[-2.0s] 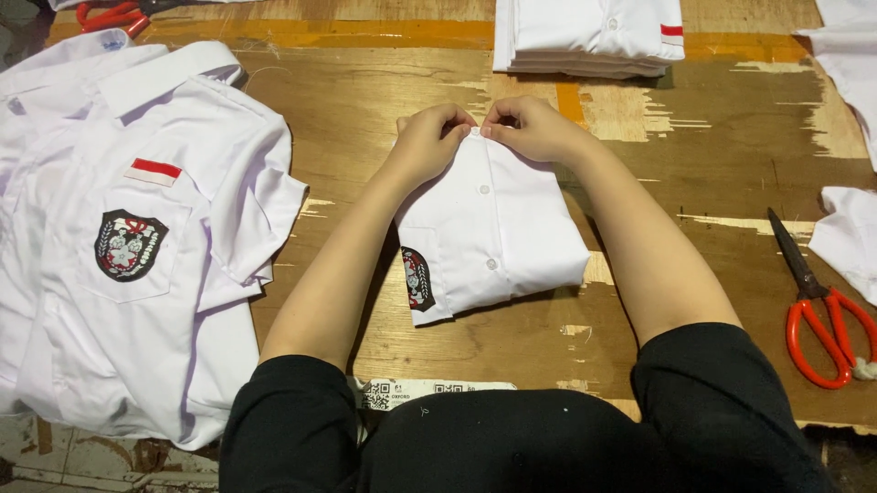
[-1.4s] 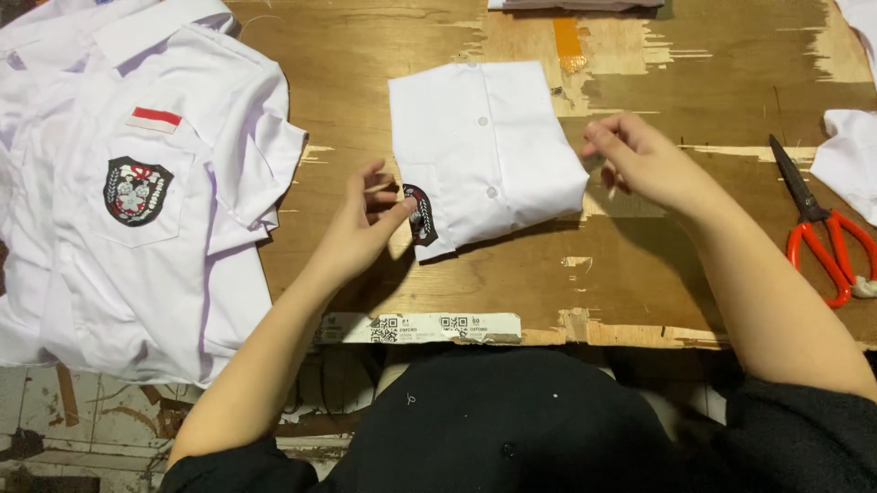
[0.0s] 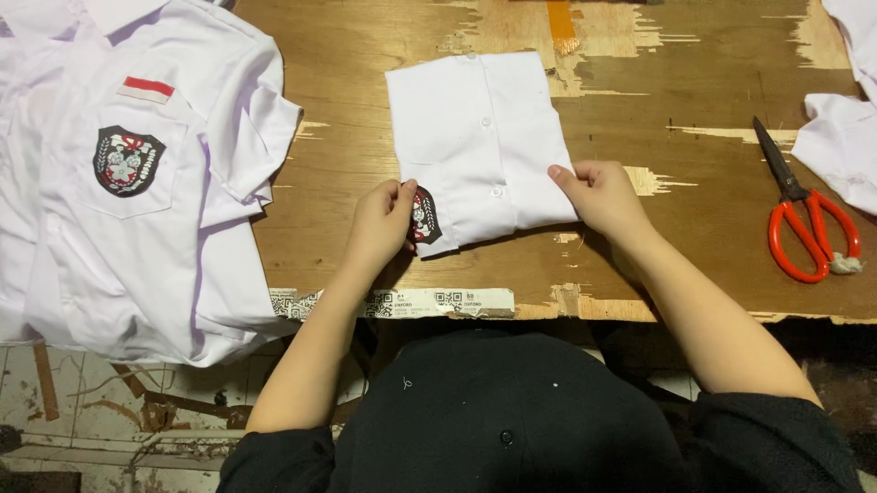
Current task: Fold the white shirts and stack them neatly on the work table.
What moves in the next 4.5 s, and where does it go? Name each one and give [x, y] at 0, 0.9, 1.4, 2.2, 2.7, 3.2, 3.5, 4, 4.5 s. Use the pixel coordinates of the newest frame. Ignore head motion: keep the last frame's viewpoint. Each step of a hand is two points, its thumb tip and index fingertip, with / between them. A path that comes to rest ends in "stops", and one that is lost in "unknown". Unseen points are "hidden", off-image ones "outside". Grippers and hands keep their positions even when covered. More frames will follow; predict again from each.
left hand: [412, 183]/[414, 213] [452, 134]/[417, 95] [452, 132]/[430, 90] [381, 104]/[375, 124] [397, 118]/[389, 126] [406, 126]/[386, 130] [405, 123]/[391, 125] [409, 130]/[399, 128] [398, 128]/[389, 128]
right hand: [560, 173]/[558, 180] [505, 125]/[527, 80] [506, 106]/[531, 62] [524, 59]/[528, 76] [560, 77]/[538, 87] [553, 106]/[538, 91] [549, 100]/[538, 81] [546, 119]/[528, 121] [554, 55]/[567, 93]

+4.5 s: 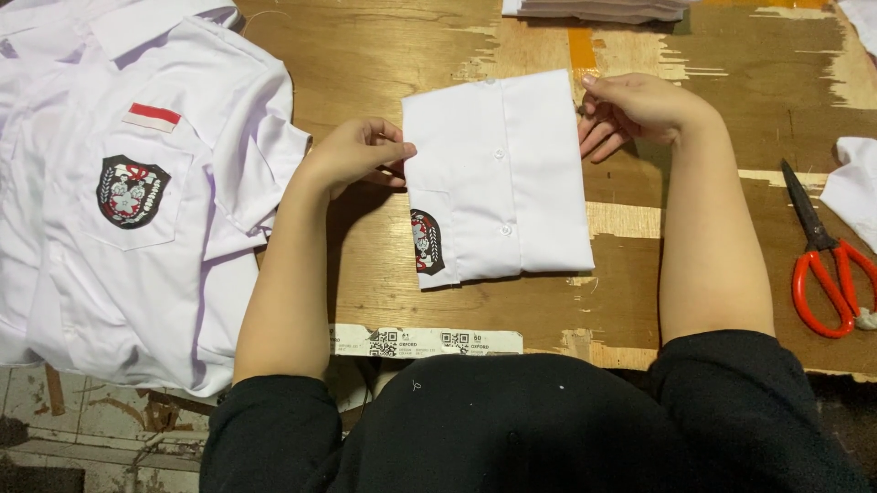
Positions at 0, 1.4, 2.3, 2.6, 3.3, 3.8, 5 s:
folded white shirt: [497, 178] [501, 174] [492, 175] [492, 175] [492, 175] [492, 175] [478, 171]
left hand: [413, 149]/[404, 149] [409, 91]/[399, 70] [502, 229]/[504, 177] [468, 224]/[443, 172] [374, 131]/[345, 102] [464, 137]/[446, 95] [557, 85]/[541, 111]
right hand: [578, 78]/[591, 117] [571, 65]/[582, 60] [501, 222]/[508, 174] [559, 213]/[578, 166] [497, 196]/[517, 145] [544, 106]/[577, 76] [534, 119]/[490, 121]

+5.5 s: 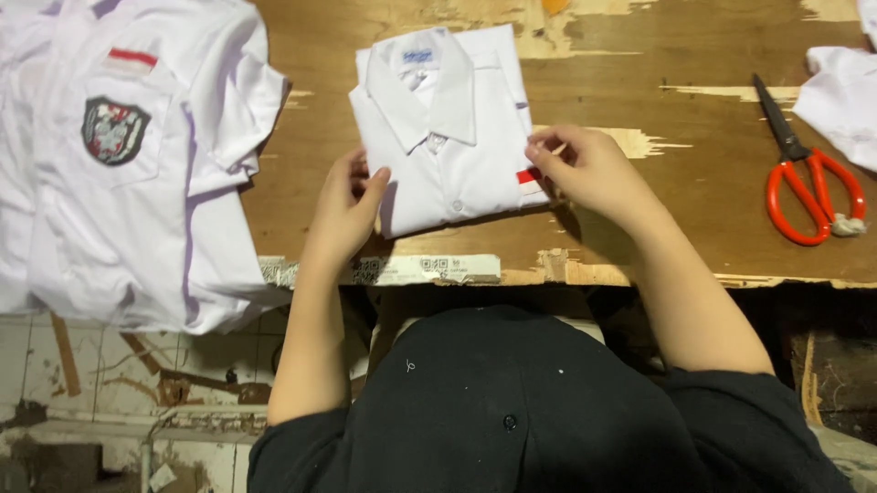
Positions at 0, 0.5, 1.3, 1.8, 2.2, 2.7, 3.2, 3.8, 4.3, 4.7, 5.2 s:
folded white shirt: [449, 134] [462, 110] [459, 132] [471, 164] [483, 174] stops
left hand: [385, 169]/[361, 153] [388, 104]/[375, 53] [389, 218]/[380, 188] [387, 195]/[372, 167] [443, 89]/[444, 86] [439, 95]/[429, 95] [439, 83]/[431, 84] [406, 102]/[398, 118] [415, 130]/[409, 139] [411, 137]/[394, 146] [405, 150]/[397, 159]
right hand: [533, 160]/[530, 147] [533, 109]/[545, 118] [539, 214]/[539, 208] [569, 179]/[575, 178] [475, 77]/[482, 84] [486, 82]/[505, 94] [486, 71]/[502, 87] [508, 52]/[533, 86] [545, 105]/[546, 102] [531, 107]/[538, 103] [538, 115]/[540, 108]

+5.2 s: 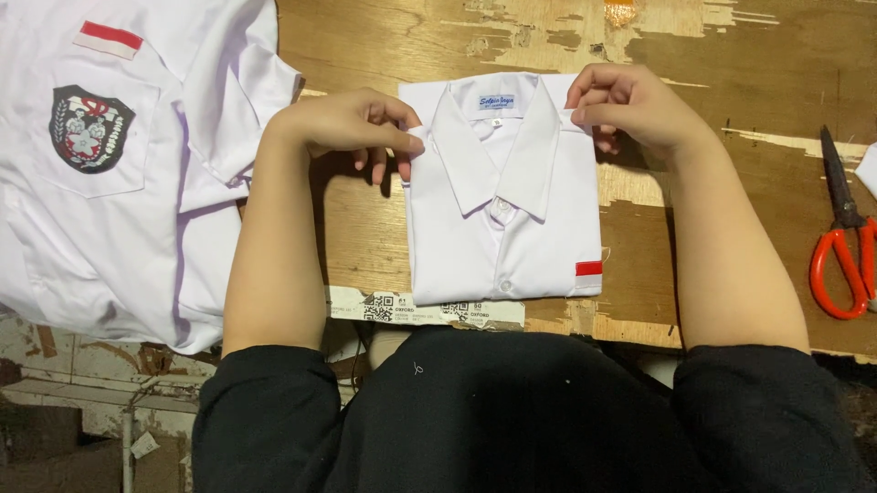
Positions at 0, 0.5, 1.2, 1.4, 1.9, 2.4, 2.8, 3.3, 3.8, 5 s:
folded white shirt: [502, 190] [497, 186] [499, 173] [496, 170] [489, 164] [491, 159] [494, 160] [492, 150] [492, 150] [495, 138]
left hand: [421, 151]/[411, 159] [414, 151]/[391, 151] [419, 181]/[418, 192] [413, 177]/[420, 185] [403, 166]/[398, 157] [403, 102]/[412, 88] [402, 100]/[404, 108] [400, 93]/[398, 97] [398, 120]/[388, 144] [407, 198]/[400, 212]
right hand: [571, 122]/[573, 114] [565, 118]/[562, 115] [590, 160]/[589, 175] [588, 166]/[580, 169] [576, 168]/[578, 165] [573, 97]/[576, 104] [583, 99]/[578, 97] [571, 95]/[586, 95] [586, 116]/[600, 154] [586, 205]/[591, 210]

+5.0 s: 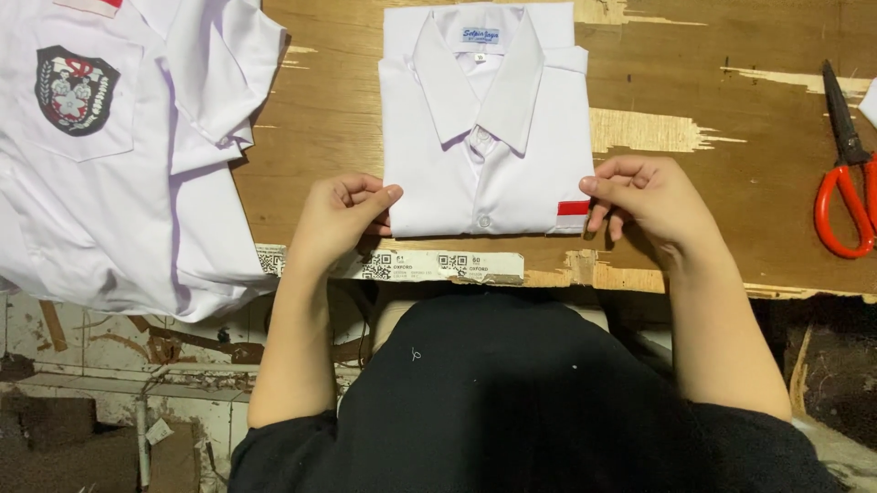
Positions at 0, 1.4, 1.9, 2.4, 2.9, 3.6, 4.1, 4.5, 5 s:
folded white shirt: [485, 123] [481, 132] [486, 138] [489, 129] [495, 138] stops
left hand: [399, 188]/[393, 203] [461, 40]/[472, 20] [459, 29]/[449, 30] outside/[453, 4] [557, 190]/[535, 104] [551, 186]/[532, 106] [463, 49]/[448, 41] [488, 58]/[472, 11] [484, 78]/[460, 21]
right hand: [580, 187]/[584, 193] [476, 69]/[483, 18] [507, 37]/[531, 47] [514, 30]/[534, 38] [500, 36]/[506, 29] [475, 24]/[486, 17] outside [489, 15]/[510, 22] [482, 18]/[515, 26]

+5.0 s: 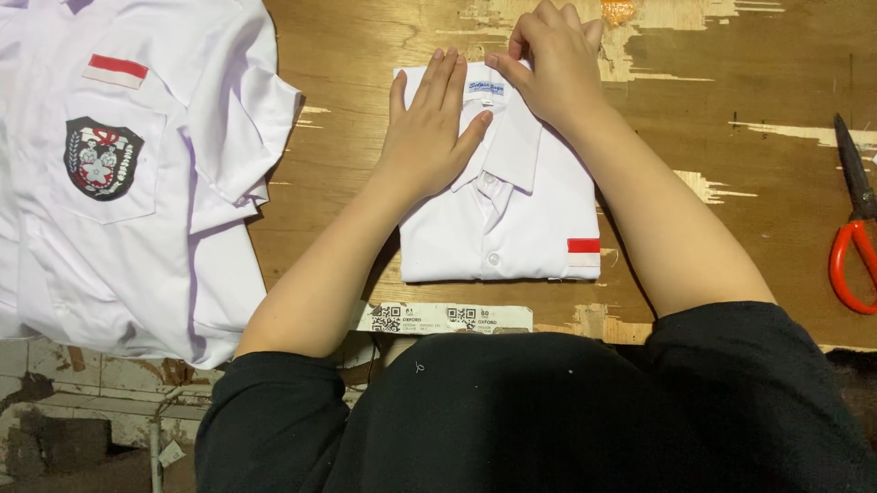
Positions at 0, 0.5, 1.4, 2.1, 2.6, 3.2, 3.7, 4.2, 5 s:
folded white shirt: [497, 174] [497, 172] [496, 151] [496, 155] [501, 157] [502, 164] [506, 158] [506, 158] [499, 155]
left hand: [486, 114]/[462, 59] [420, 95]/[407, 116] [409, 94]/[403, 97] [469, 105]/[488, 57] [487, 112]/[489, 53] [497, 103]/[489, 63] [524, 121]/[514, 58] [525, 111]/[519, 63] [394, 58]/[368, 83]
right hand: [484, 55]/[516, 62] [528, 39]/[551, 69] [559, 91]/[570, 87] [552, 106]/[533, 50] [528, 88]/[506, 58] [530, 87]/[499, 57] [520, 102]/[522, 37] [478, 301]/[477, 228] [593, 144]/[603, 145]

